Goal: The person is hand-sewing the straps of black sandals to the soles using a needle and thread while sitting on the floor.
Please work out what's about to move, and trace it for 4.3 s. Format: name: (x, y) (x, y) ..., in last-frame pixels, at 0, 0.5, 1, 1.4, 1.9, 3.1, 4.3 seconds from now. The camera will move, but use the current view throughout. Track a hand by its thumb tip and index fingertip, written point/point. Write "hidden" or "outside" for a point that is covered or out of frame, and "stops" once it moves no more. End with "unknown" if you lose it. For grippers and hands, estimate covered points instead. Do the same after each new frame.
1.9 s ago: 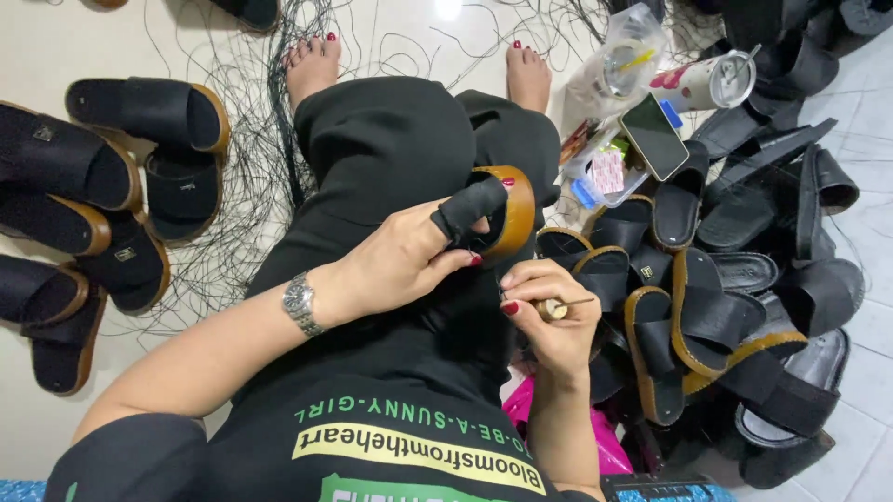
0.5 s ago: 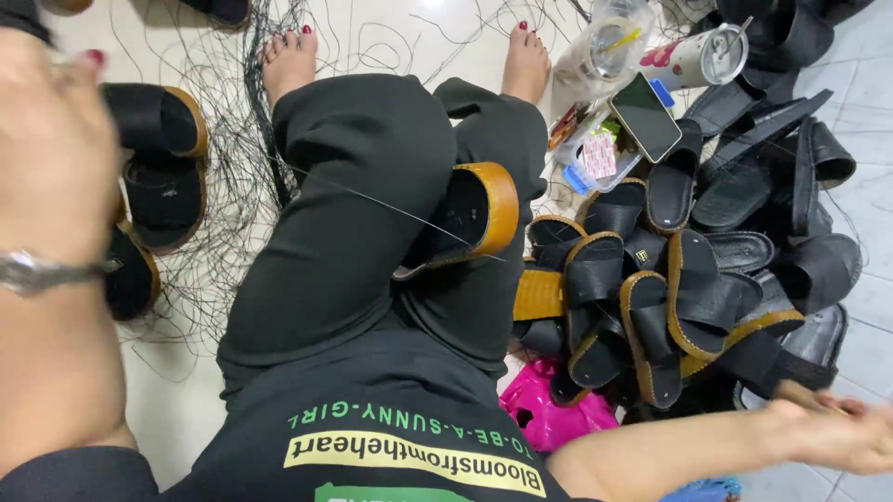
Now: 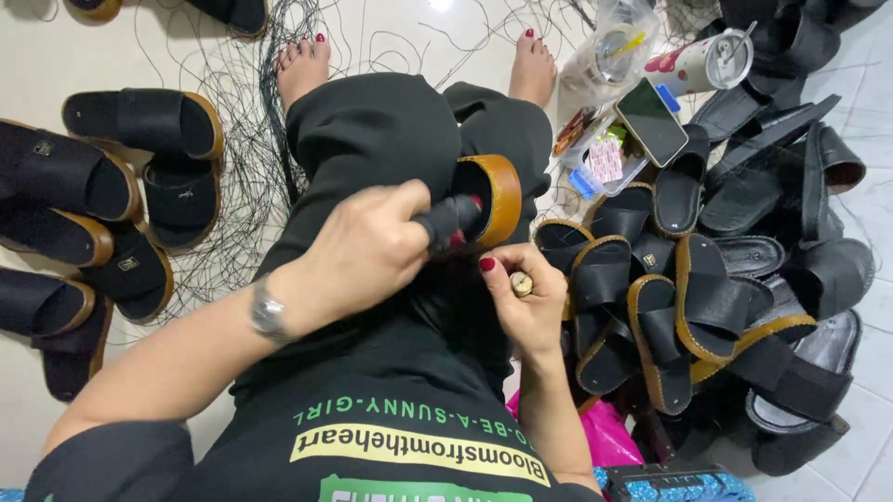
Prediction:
wooden-handled sewing awl: (520, 283) (519, 309) (535, 262) (545, 278) (538, 288) hidden (507, 316)
black sewing thread: (472, 248) (478, 263) (418, 214) (467, 248) hidden (477, 273) (453, 271)
left hand: (446, 259)/(425, 264) (459, 238)/(416, 243) (160, 180)/(135, 162) (456, 258)/(476, 161) (465, 262)/(479, 194) (456, 280)/(470, 264) (436, 283)/(433, 268)
right hand: (478, 264)/(481, 264) (474, 286)/(475, 285) (529, 284)/(510, 238) (540, 292)/(511, 236) (527, 311)/(510, 246) (537, 336)/(510, 281) (478, 296)/(467, 278)

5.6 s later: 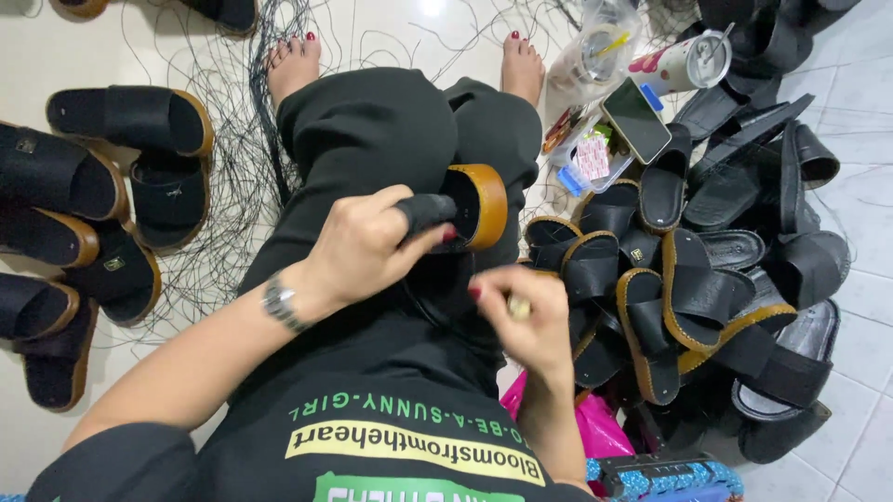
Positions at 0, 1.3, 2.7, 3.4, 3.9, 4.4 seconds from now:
wooden-handled sewing awl: (518, 305) (512, 268) (544, 334) (544, 335) (691, 358) (805, 376)
black sewing thread: (472, 265) hidden (483, 290) (483, 291) (448, 280) (425, 223)
left hand: (461, 233)/(416, 245) (450, 251)/(471, 183) (450, 255)/(459, 229) (461, 265)/(462, 231) (439, 277)/(428, 264) (77, 62)/(88, 81)
right hand: (471, 290)/(471, 285) (501, 289)/(486, 243) (497, 333)/(500, 308) (490, 324)/(497, 318) (522, 318)/(508, 305) (862, 384)/(846, 390)

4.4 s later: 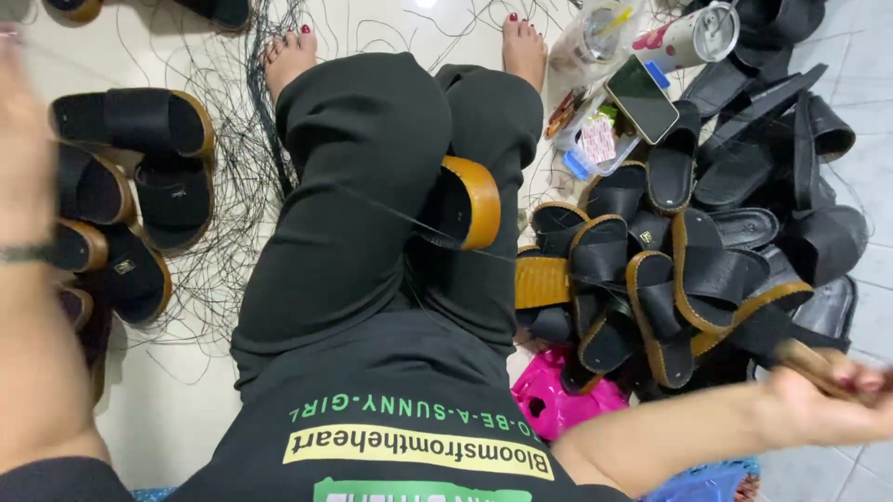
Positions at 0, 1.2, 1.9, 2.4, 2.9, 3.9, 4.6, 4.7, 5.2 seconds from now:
black sandal with tan sole: (462, 205) (462, 205) (481, 216) (480, 209) (467, 222) (470, 225) (463, 226) (458, 220) (458, 220)
wooden-handled sewing awl: (812, 368) (513, 295) (534, 290) (515, 284) (496, 279) (522, 320) (544, 307) (534, 315) (780, 358)
black sewing thread: (419, 223) (379, 210) hidden hidden (438, 263) (479, 283) (482, 296) (454, 271) (404, 226)
left hand: (63, 71)/(75, 90) (210, 134)/(172, 145) (458, 255)/(474, 193) (445, 248)/(475, 179) (428, 285)/(399, 275) (443, 269)/(459, 235) (448, 267)/(443, 237) (434, 275)/(430, 252) (90, 95)/(70, 93)
right hand: (871, 375)/(855, 381) (523, 345)/(489, 304) (529, 318)/(505, 249) (506, 289)/(486, 250) (497, 290)/(499, 271) (496, 321)/(499, 297) (520, 308)/(517, 308) (505, 314)/(494, 307) (858, 346)/(864, 350)

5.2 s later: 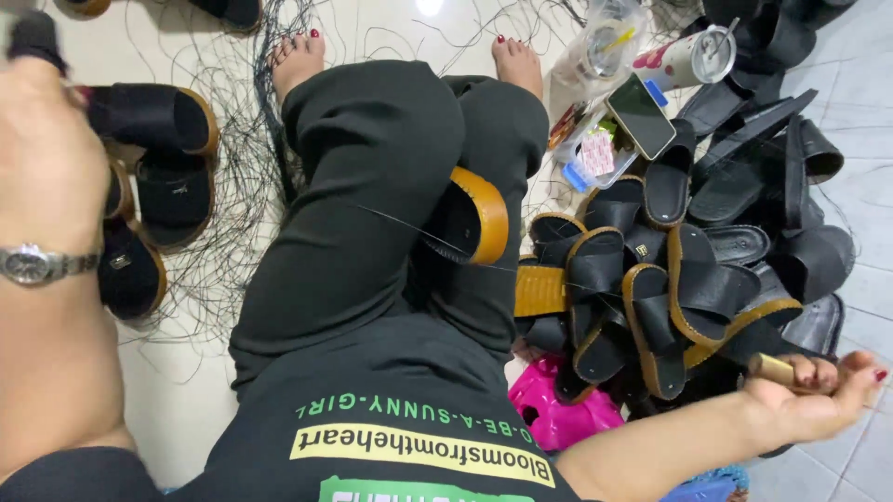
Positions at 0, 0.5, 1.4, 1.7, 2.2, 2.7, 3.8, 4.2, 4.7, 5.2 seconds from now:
black sandal with tan sole: (469, 218) (469, 218) (469, 218) (469, 218) (492, 216) (487, 229) (476, 238) (468, 245) stops
wooden-handled sewing awl: (779, 371) (520, 309) (536, 289) (547, 287) (542, 287) hidden (539, 347) (542, 353) (537, 359) (518, 330)
black sewing thread: (416, 229) (473, 276) (424, 235) (407, 233) hidden hidden (501, 309) (482, 320) (479, 313) (453, 287)
left hand: (110, 87)/(91, 84) (464, 262)/(411, 275) (169, 124)/(145, 118) (380, 216)/(339, 142) (473, 259)/(480, 194) (463, 248)/(489, 195) (450, 301)/(458, 279) (460, 294)/(464, 257) (463, 288)/(467, 235) (438, 307)/(433, 293)
right hand: (855, 361)/(861, 365) (476, 287)/(483, 290) (536, 313)/(512, 264) (540, 301)/(508, 257) (536, 319)/(517, 246) (519, 309)/(499, 265) (563, 385)/(532, 324) (498, 358)/(502, 345) (489, 350)/(492, 345) (500, 330)/(486, 318)

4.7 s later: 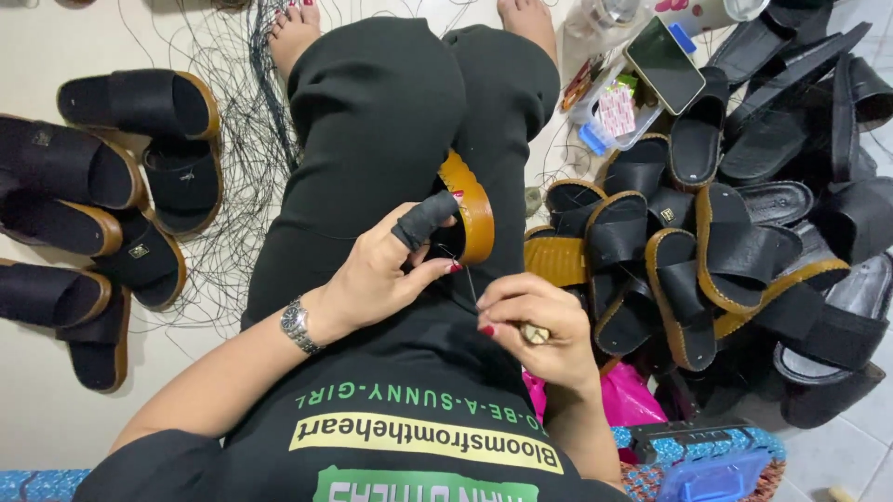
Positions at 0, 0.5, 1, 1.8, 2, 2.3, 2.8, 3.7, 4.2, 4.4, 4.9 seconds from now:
black sandal with tan sole: (462, 212) (465, 212) (465, 212) (468, 149) (468, 163) (468, 163) (468, 163) (480, 171) (492, 172) (494, 162) (472, 174)
wooden-handled sewing awl: (534, 332) (519, 303) (745, 301) (511, 233) (531, 258) (531, 275) (529, 305) (537, 264) (526, 266) (522, 267) (512, 269)
black sewing thread: (472, 286) (447, 260) (404, 240) (344, 231) (326, 228) (481, 241) (481, 250) hidden hidden hidden (363, 220)
left hand: (455, 260)/(455, 204) (429, 281)/(424, 267) (111, 163)/(70, 175) (450, 234)/(428, 232) (456, 285)/(439, 276) (474, 219)/(421, 238) (465, 229)/(418, 238) (463, 237)/(484, 144) (467, 222)/(478, 167) (468, 219)/(485, 150) (444, 279)/(464, 259)
right hand: (484, 324)/(487, 319) (500, 304)/(484, 292) (725, 274)/(738, 272) (482, 208)/(510, 157) (486, 237)/(499, 228) (490, 249)/(492, 258) (480, 286)/(478, 281) (524, 283)/(502, 232) (525, 281)/(504, 230) (519, 265)/(507, 228) (511, 273)/(501, 246)

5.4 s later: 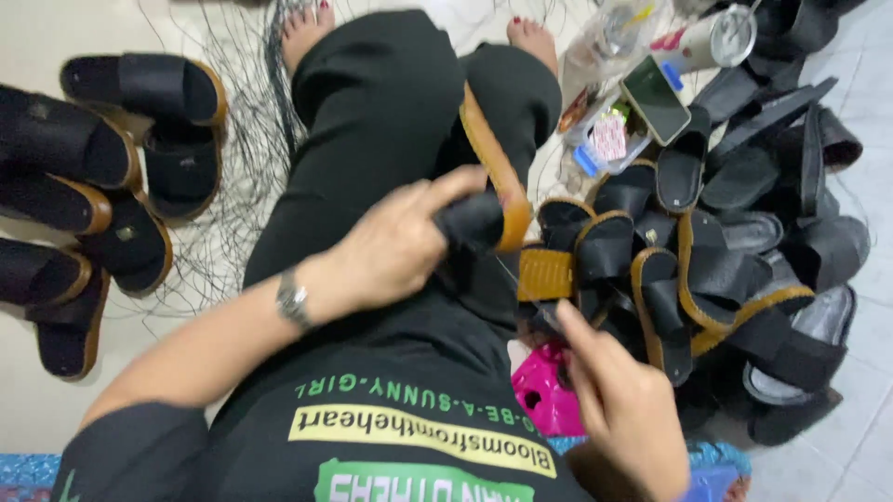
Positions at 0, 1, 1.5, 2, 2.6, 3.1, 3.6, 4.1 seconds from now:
black sandal with tan sole: (491, 181) (456, 213) (453, 205) (453, 205) (453, 205) (453, 205) (453, 205) (469, 206)
wooden-handled sewing awl: (553, 319) (514, 315) (549, 303) (785, 357) (504, 286) (511, 281) (520, 274) (529, 270)
black sewing thread: (397, 237) (452, 288) (450, 260) (401, 219) (452, 255) (394, 225) (423, 242) hidden
left hand: (447, 248)/(475, 213) (446, 261)/(448, 211) (432, 281)/(420, 266) (104, 78)/(76, 92) (446, 235)/(397, 254) (323, 188)/(316, 187) (411, 249)/(387, 170) (460, 258)/(456, 208)
right hand: (556, 352)/(542, 298) (469, 301)/(471, 299) (518, 302)/(506, 294) (842, 350)/(849, 366) (459, 264)/(463, 279) (494, 365)/(456, 336) (518, 296)/(482, 245) (527, 292)/(491, 241)

